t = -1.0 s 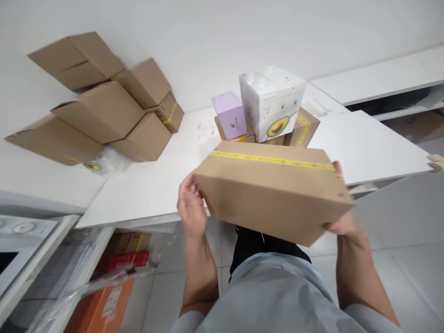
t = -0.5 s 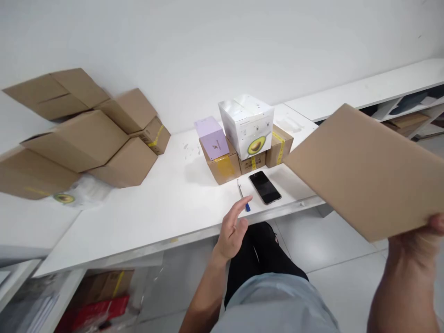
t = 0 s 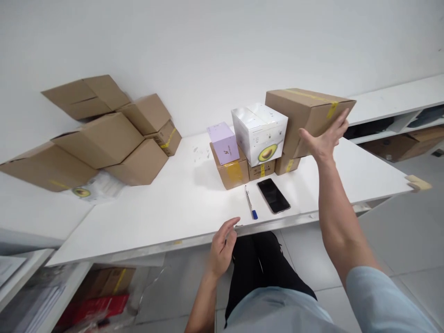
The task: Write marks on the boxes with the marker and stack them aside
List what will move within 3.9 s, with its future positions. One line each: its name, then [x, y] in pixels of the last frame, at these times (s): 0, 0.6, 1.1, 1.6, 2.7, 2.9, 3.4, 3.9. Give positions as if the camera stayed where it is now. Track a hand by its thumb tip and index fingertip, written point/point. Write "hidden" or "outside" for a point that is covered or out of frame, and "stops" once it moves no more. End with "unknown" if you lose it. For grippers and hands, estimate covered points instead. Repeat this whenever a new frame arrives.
large cardboard box with yellow tape: [307, 118] [282, 153] stops
small purple box: [223, 142] [223, 142] [222, 137] [191, 159] [216, 214] [217, 213] [216, 214] [222, 217]
left hand: [234, 231]/[240, 220] [231, 166]/[219, 150] [237, 144]/[227, 135] [174, 166]/[171, 161] [222, 236]/[190, 222] [222, 235]/[194, 221] [220, 236]/[197, 219] [204, 224]/[204, 218]
right hand: [296, 135]/[348, 109] [318, 168]/[326, 164] [315, 171]/[323, 167] [310, 197]/[312, 196] [249, 212]/[245, 205] [253, 211]/[246, 202] [253, 207]/[248, 203] [241, 216]/[239, 206]

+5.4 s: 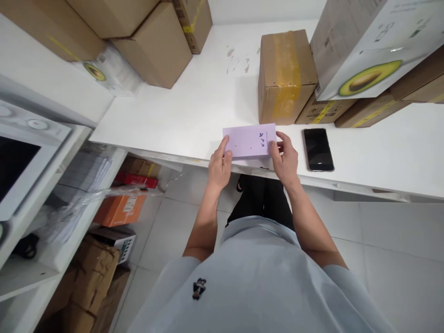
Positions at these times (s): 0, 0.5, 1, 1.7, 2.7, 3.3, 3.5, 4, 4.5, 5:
white marker with blue cap: [288, 145] [288, 145] [276, 145] [291, 143] [303, 146] [290, 148] [307, 148] [312, 138] [314, 138] [293, 134]
left hand: [230, 150]/[230, 135] [237, 150]/[227, 131] [239, 160]/[226, 131] [242, 142]/[232, 127] [238, 165]/[226, 152] [249, 162]/[238, 146] [249, 162]/[241, 151] [251, 159]/[247, 154] [262, 159]/[264, 153] [261, 158]/[264, 153]
right hand: [271, 140]/[273, 132] [284, 134]/[280, 133] [278, 152]/[276, 139] [290, 148]/[290, 137] [295, 144]/[295, 141] [285, 148]/[284, 143] [302, 141]/[307, 137] [319, 126]/[310, 133] [303, 127]/[299, 133] [273, 134]/[275, 136]

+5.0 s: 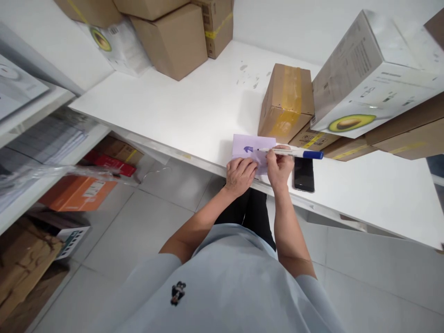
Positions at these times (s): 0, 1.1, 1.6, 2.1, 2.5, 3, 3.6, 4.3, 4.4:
white marker with blue cap: [290, 153] [282, 154] [299, 165] [273, 174] [271, 178] stops
black smartphone: [303, 174] [303, 174] [303, 174] [303, 174] [302, 167] [302, 170] [254, 189] [262, 189] [261, 189]
left hand: [255, 168]/[258, 164] [255, 168]/[257, 164] [255, 167]/[258, 164] [253, 168]/[258, 164] [253, 169]/[258, 164] [254, 174]/[260, 166] [239, 178]/[250, 177] [243, 179]/[256, 177] [243, 179]/[255, 176]
right hand: [271, 149]/[272, 152] [262, 152]/[260, 157] [291, 153]/[292, 144] [275, 164]/[272, 153] [289, 173]/[314, 162] [300, 178]/[320, 173] [267, 192]/[272, 178] [273, 190]/[275, 185] [273, 189]/[274, 184]

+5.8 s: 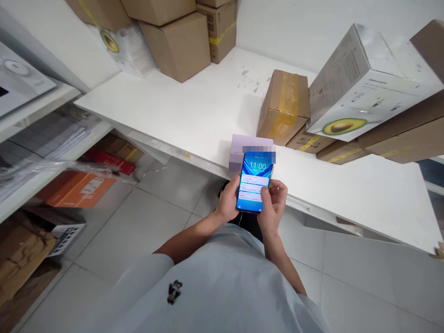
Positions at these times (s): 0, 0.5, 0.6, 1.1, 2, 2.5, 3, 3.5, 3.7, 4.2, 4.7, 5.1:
small purple box: [250, 144] [250, 144] [250, 144] [250, 144] [250, 153] [233, 158] [266, 153] [388, 189] [376, 171] [365, 164] stops
black smartphone: [255, 182] [259, 176] [265, 179] [302, 178] stops
small cardboard box with wide yellow tape: [284, 107] [284, 107] [284, 107] [284, 107] [284, 107] [284, 107] [284, 107] [284, 107] [284, 107] [284, 107] [282, 101] [266, 98]
left hand: [242, 173]/[249, 177] [246, 174]/[255, 169] [255, 179]/[262, 171] [246, 173]/[246, 163] [228, 156]/[232, 158] [211, 146]/[210, 161] [197, 144]/[212, 146] [218, 147]/[229, 155] [223, 152]/[232, 159] [263, 137]/[262, 126] [298, 128]/[292, 110] [263, 118]/[261, 100]
right hand: [264, 188]/[270, 183] [246, 201]/[277, 174] [245, 203]/[281, 175] [287, 192]/[319, 179] [260, 173]/[268, 159] [238, 185]/[244, 164] [264, 187]/[292, 163] [376, 199]/[411, 204] [373, 170]/[405, 172] [359, 173]/[370, 175] [352, 185]/[355, 188] [352, 187]/[354, 189]

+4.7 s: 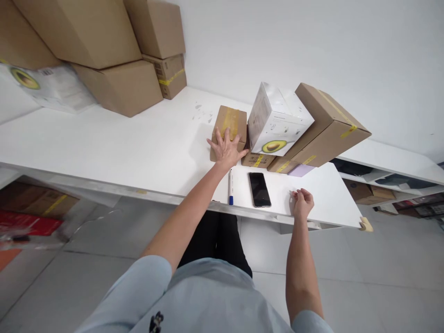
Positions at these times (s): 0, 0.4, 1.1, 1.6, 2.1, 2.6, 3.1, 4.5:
small cardboard box with wide yellow tape: [230, 131] [216, 130] [215, 133] [212, 139] [198, 165] [199, 166] [198, 164] [196, 175]
left hand: [247, 151]/[240, 138] [217, 146]/[212, 132] [206, 150]/[193, 123] [212, 156]/[200, 134] [207, 201]/[184, 174] [204, 200]/[185, 174] [194, 199]/[184, 173] [179, 208]/[163, 180]
right hand: [298, 189]/[302, 191] [299, 191]/[301, 192] [297, 191]/[299, 192] [297, 192]/[299, 192] [302, 193]/[306, 194] [231, 193]/[234, 183] [238, 193]/[235, 183] [222, 195]/[224, 174]

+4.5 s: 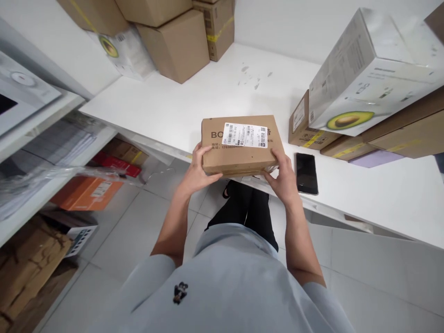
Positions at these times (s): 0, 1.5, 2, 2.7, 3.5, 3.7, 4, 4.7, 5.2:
white marker with blue cap: hidden [284, 178] [284, 178] [282, 167] [281, 159] [279, 158] [294, 160] [357, 125] [344, 136]
small cardboard box with wide yellow tape: [241, 145] [243, 150] [243, 145] [244, 139] [240, 126] [242, 124] [245, 120] stops
left hand: [223, 175]/[210, 146] [218, 165]/[210, 140] [222, 164]/[195, 126] [264, 172]/[269, 150] [265, 158]/[254, 138] [248, 149]/[250, 134] [237, 147]/[259, 124] [255, 143]/[261, 130] [255, 144]/[261, 131]
right hand: [264, 171]/[270, 149] [265, 173]/[277, 146] [266, 172]/[277, 149] [261, 178]/[278, 161] [278, 163]/[282, 154] [276, 163]/[276, 155] [295, 157]/[289, 151] [347, 118]/[327, 121] [322, 127]/[308, 127]

